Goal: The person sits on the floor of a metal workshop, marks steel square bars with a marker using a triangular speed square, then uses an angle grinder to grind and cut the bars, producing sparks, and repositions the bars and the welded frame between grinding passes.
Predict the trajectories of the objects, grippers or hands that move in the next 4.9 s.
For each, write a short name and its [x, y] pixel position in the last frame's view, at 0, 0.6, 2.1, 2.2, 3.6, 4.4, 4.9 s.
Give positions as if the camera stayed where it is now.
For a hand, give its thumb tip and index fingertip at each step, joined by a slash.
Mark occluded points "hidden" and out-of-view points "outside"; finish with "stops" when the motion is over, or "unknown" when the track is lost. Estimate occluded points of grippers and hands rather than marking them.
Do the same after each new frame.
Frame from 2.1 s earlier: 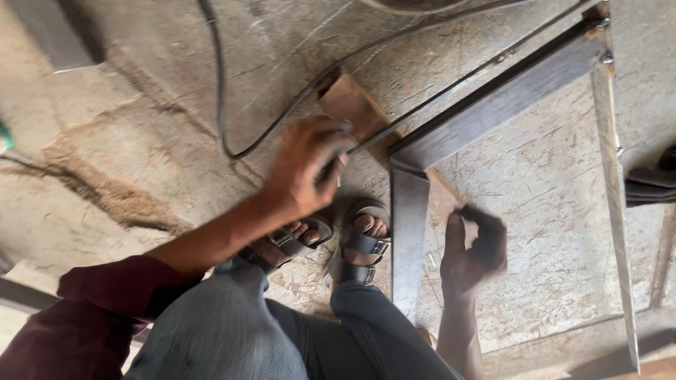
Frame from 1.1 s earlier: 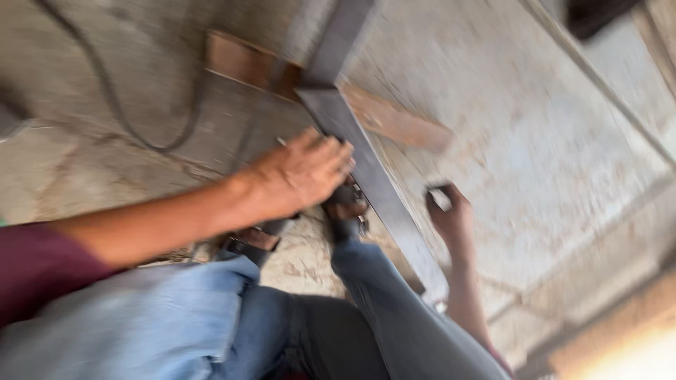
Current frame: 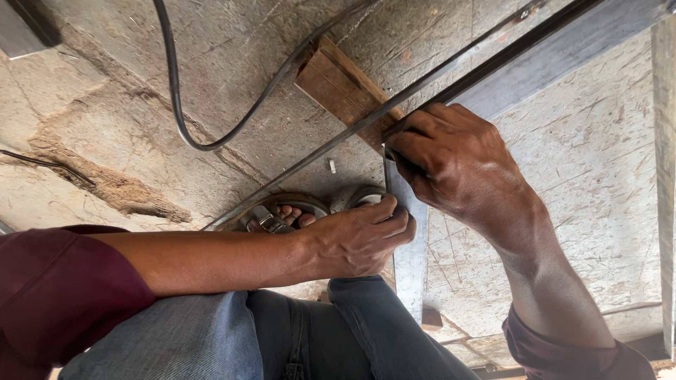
dark steel tube with mitred ends: [409, 253] [410, 252] [406, 253] [404, 263] [391, 255] stops
small white chalk marker: [386, 148] [387, 145] [478, 351] outside [406, 305] [403, 307] [401, 309]
left hand: [377, 247]/[378, 230] [371, 255]/[362, 238] [390, 214]/[397, 203] [425, 225]/[435, 215] [379, 286]/[410, 276] stops
right hand: [395, 156]/[392, 144] [399, 149]/[401, 146] [480, 360]/[487, 358] outside [399, 307]/[404, 309] [394, 308]/[401, 310] [392, 310]/[399, 314]

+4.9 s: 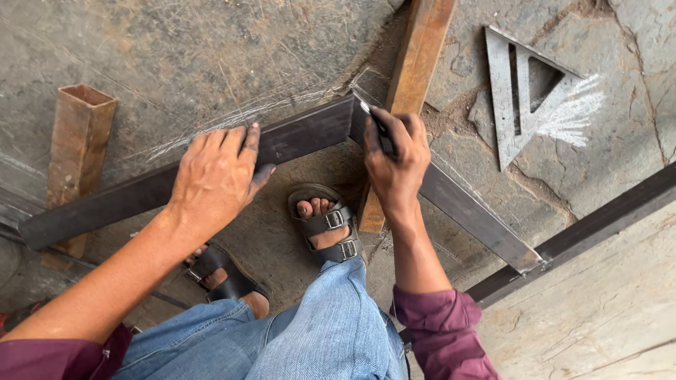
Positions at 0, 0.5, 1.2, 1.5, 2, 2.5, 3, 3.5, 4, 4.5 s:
small white chalk marker: [364, 107] [354, 114] hidden hidden hidden [362, 94] [359, 89] [346, 160] [359, 87] [355, 104]
right hand: [369, 122]/[375, 110] [358, 129]/[362, 117] [362, 161]/[363, 99] [373, 163]/[364, 104] [385, 176]/[362, 132] [369, 109]/[374, 96] [366, 107]/[369, 91] [360, 169]/[358, 155] [367, 104]/[370, 88] [358, 119]/[361, 107]

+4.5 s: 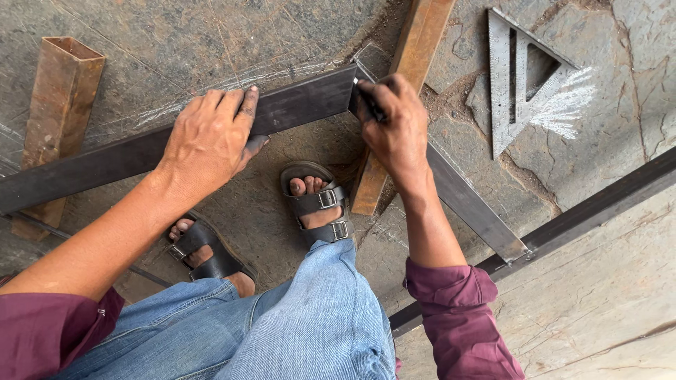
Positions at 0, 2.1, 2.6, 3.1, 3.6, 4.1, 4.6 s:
dark steel tube with mitred ends: [180, 145] hidden hidden outside outside outside [23, 126]
small white chalk marker: [356, 81] [379, 91] [373, 97] [386, 83] hidden hidden hidden
right hand: [357, 97]/[362, 84] [379, 99]/[387, 99] [373, 104]/[382, 110] [391, 94]/[401, 90] [65, 156]/outside [177, 105]/[159, 72] [174, 111]/[146, 86]

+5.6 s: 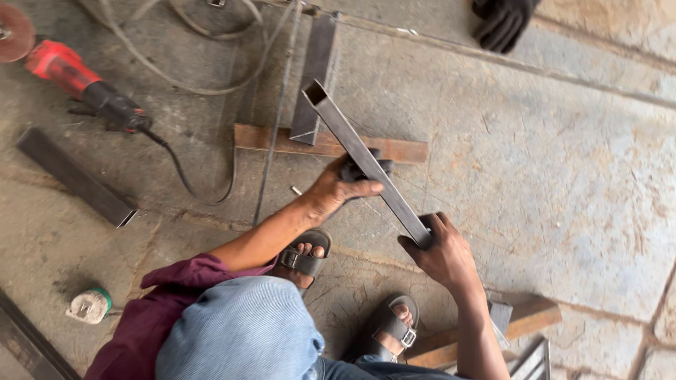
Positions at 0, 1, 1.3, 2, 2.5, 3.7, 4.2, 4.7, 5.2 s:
dark steel tube with mitred ends: [370, 169] [371, 204] [366, 225] [365, 232] [423, 184] [408, 233] [413, 236] [408, 230] [400, 226]
small white chalk marker: hidden hidden hidden hidden hidden hidden [355, 207] [352, 133] [319, 107]
left hand: [376, 187]/[377, 155] [362, 189]/[362, 189] [330, 175]/[322, 168] [317, 166]/[311, 158] [396, 231]/[407, 166] [391, 230]/[408, 215] [395, 238]/[408, 215] [403, 235]/[414, 213] [400, 236]/[414, 216]
right hand: [401, 240]/[418, 224] [401, 261]/[421, 251] [365, 255]/[382, 240] [353, 256]/[367, 236] [434, 271]/[467, 238] [427, 223]/[423, 212] [350, 200]/[351, 195] [355, 133]/[357, 130] [313, 104]/[319, 98]

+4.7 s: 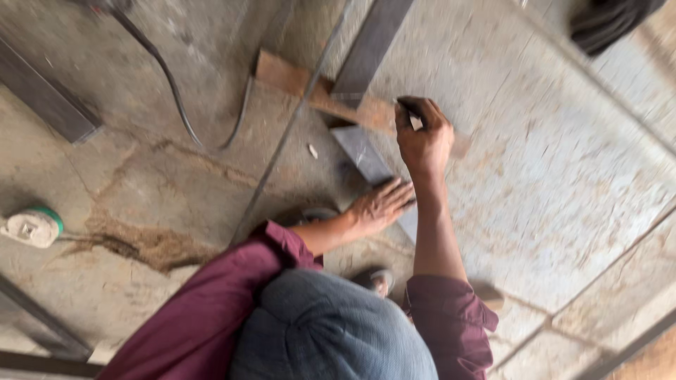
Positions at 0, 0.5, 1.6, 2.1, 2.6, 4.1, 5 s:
dark steel tube with mitred ends: [399, 201] [391, 192] [463, 217] [545, 249] stops
small white chalk marker: [397, 102] [371, 56] hidden hidden hidden hidden hidden
rusty square tube: [364, 108] [364, 108] [364, 108] [364, 108] [371, 103] [417, 49] [422, 62]
welded steel frame: [375, 42] [375, 42] [375, 42] [383, 17] [388, 20] [399, 18] [387, 28]
left hand: [402, 216]/[420, 195] [397, 213]/[417, 196] [427, 216]/[443, 200] [294, 80]/[280, 57] [314, 101]/[297, 102] [325, 106]/[312, 103] outside
right hand: [401, 104]/[404, 101] [365, 52]/[375, 45] [462, 233]/[478, 211] [469, 178]/[500, 158] [376, 127]/[399, 93] [521, 102]/[513, 87] [449, 159]/[449, 148]

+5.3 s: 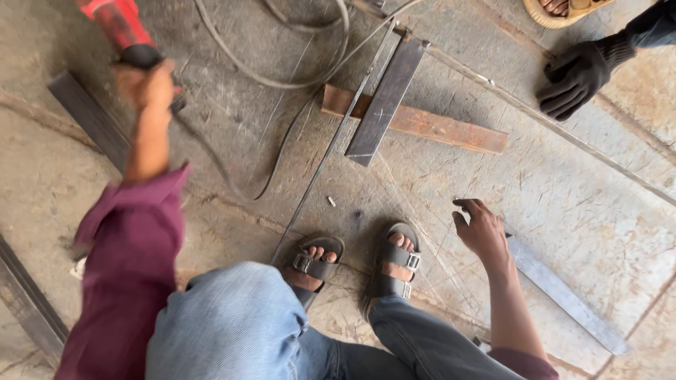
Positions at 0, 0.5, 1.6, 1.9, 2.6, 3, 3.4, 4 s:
red and black angle grinder: [122, 28] [302, 141] outside outside outside outside outside [329, 301]
left hand: [172, 52]/[120, 51] [277, 225]/[271, 177] outside outside outside [197, 104]/[191, 100] [123, 81]/[121, 69] [271, 99]/[306, 111]
right hand: [455, 212]/[455, 201] [358, 230]/[344, 192] outside outside outside outside outside [300, 292]/[308, 314]

